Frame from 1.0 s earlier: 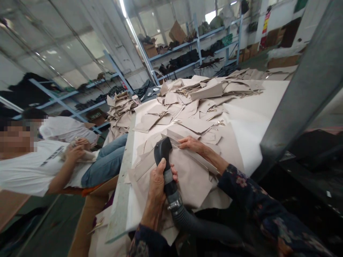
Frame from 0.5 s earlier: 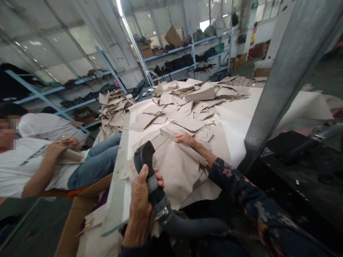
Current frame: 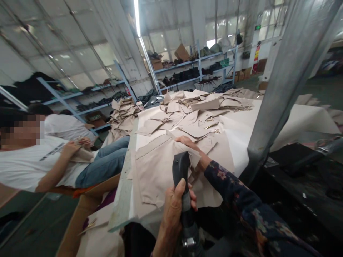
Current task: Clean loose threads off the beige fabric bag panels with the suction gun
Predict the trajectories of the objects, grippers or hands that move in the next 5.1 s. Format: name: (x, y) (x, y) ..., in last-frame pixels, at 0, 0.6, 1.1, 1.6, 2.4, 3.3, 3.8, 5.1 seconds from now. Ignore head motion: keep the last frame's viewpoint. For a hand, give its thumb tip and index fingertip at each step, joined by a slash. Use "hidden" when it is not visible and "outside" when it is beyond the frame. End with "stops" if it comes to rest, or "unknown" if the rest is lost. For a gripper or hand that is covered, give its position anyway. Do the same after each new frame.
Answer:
black suction gun with grey hose: (183, 189) (142, 203) (152, 188) (147, 196) (124, 234) (146, 197) (152, 205) (137, 169)
beige fabric bag panel: (163, 170) (166, 165) (166, 173) (161, 194) (167, 153) (174, 156) (176, 158) (173, 160)
left hand: (184, 178)/(190, 188) (141, 190)/(150, 195) (152, 179)/(160, 185) (143, 186)/(153, 190) (121, 219)/(134, 220) (140, 181)/(149, 188) (148, 187)/(155, 195) (134, 157)/(142, 162)
right hand: (179, 142)/(176, 144) (165, 169)/(163, 172) (164, 149)/(164, 149) (158, 164)/(160, 165) (146, 171)/(145, 170) (161, 165)/(157, 158) (162, 165)/(158, 159) (159, 143)/(157, 144)

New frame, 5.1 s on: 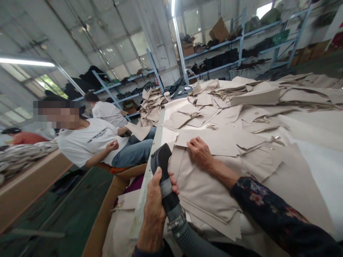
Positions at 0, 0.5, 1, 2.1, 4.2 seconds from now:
black suction gun with grey hose: (165, 184) (170, 176) (189, 179) (189, 174) hidden
beige fabric bag panel: (206, 171) (207, 172) (217, 175) (219, 177) (201, 157)
left hand: (162, 167)/(171, 174) (168, 159)/(175, 167) (191, 167)/(194, 176) (192, 159)/(194, 170) unknown
right hand: (190, 146)/(187, 146) (190, 146)/(187, 147) (197, 145)/(202, 147) (198, 148)/(206, 147) (169, 157)/(172, 155)

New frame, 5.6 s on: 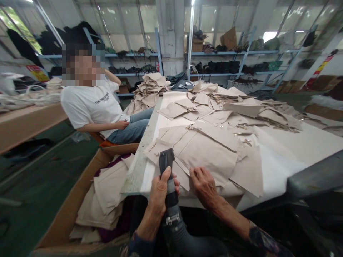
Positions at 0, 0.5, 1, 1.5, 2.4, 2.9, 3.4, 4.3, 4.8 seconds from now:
black suction gun with grey hose: (169, 183) (172, 176) (167, 167) (170, 176) (183, 168) (183, 169) (165, 182) (153, 182) (157, 190)
beige fabric bag panel: (206, 153) (210, 155) (212, 155) (210, 154) (205, 159) (205, 169) (203, 180) (204, 196) (207, 200)
left hand: (171, 167)/(175, 176) (174, 160)/(178, 169) (168, 153)/(175, 160) (173, 162)/(175, 170) (188, 156)/(189, 166) (188, 158)/(189, 167) (169, 174)/(176, 179) (156, 170)/(164, 176) (160, 181)/(171, 188)
right hand: (193, 176)/(190, 169) (194, 176)/(191, 169) (194, 175)/(191, 171) (192, 178)/(191, 173) (212, 127)/(216, 130) (205, 139)/(201, 143) (205, 143)/(197, 141) (208, 150)/(201, 147) (199, 152)/(194, 148)

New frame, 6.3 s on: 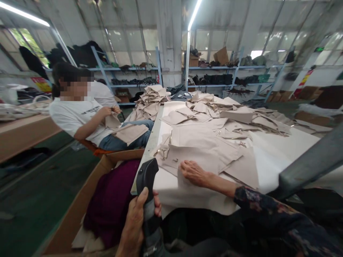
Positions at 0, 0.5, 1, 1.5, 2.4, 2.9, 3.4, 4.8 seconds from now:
black suction gun with grey hose: (148, 200) (166, 195) (170, 178) (178, 178) (180, 183) (164, 188) (172, 187) (175, 187)
left hand: (150, 187)/(157, 193) (168, 180)/(172, 189) (171, 164)/(173, 172) (178, 166)/(180, 175) (181, 168)/(184, 177) (165, 171)/(167, 179) (174, 172)/(176, 180) (178, 174)/(180, 185)
right hand: (184, 170)/(182, 170) (188, 152)/(185, 149) (189, 152)/(188, 153) (189, 152)/(188, 153) (193, 172)/(193, 173) (204, 173)/(202, 174) stops

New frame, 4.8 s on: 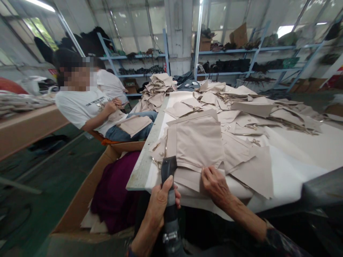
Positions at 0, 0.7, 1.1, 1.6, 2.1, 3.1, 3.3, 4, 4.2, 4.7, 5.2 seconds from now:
black suction gun with grey hose: (169, 191) (167, 184) (163, 181) (170, 179) (165, 210) outside outside (139, 241) (137, 239) (143, 231) (161, 201)
beige fabric bag panel: (196, 146) (196, 147) (197, 153) (200, 171) (203, 195) outside outside (223, 198) (252, 88) (202, 149) (202, 151)
left hand: (173, 177)/(176, 189) (171, 172)/(174, 183) (167, 172)/(171, 183) (176, 170)/(179, 178) (171, 198)/(177, 202) outside outside (138, 231)/(156, 231) (138, 230)/(156, 230) (145, 214)/(155, 221) (162, 183)/(169, 192)
right hand: (207, 175)/(203, 176) (200, 152)/(201, 156) (184, 122)/(183, 124) (190, 134)/(188, 139) (186, 152)/(189, 159) (184, 199)/(187, 200) (185, 189)/(187, 191) (210, 140)/(213, 145) (244, 38)/(243, 54) (185, 166)/(182, 164) (187, 175)/(184, 174)

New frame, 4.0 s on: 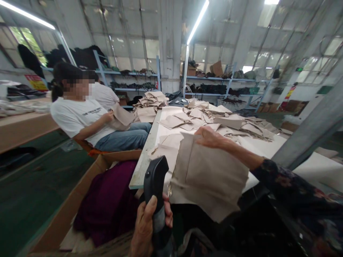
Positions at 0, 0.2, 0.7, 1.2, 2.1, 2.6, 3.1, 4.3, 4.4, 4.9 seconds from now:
black suction gun with grey hose: (157, 201) (156, 200) (155, 203) (165, 187) (192, 173) (205, 172) (185, 195) (172, 179) (172, 177) (179, 169)
beige fabric bag panel: (209, 175) (220, 109) (193, 150) (193, 152) (193, 150) (190, 150) (191, 151) (196, 166) (195, 167) (195, 170)
left hand: (158, 193)/(167, 197) (158, 192)/(167, 197) (156, 191)/(163, 199) (165, 173)/(170, 181) (196, 168)/(197, 177) (208, 164)/(209, 174) (187, 186)/(189, 194) (176, 173)/(181, 182) (176, 170)/(180, 180) (182, 165)/(185, 173)
right hand: (200, 139)/(201, 142) (213, 87)/(213, 94) (181, 164)/(178, 163) (182, 171)/(179, 171) (213, 161)/(211, 155) (212, 160)/(211, 162) (211, 173)/(211, 172) (187, 172)/(185, 174) (185, 158)/(186, 159) (187, 145)/(188, 147)

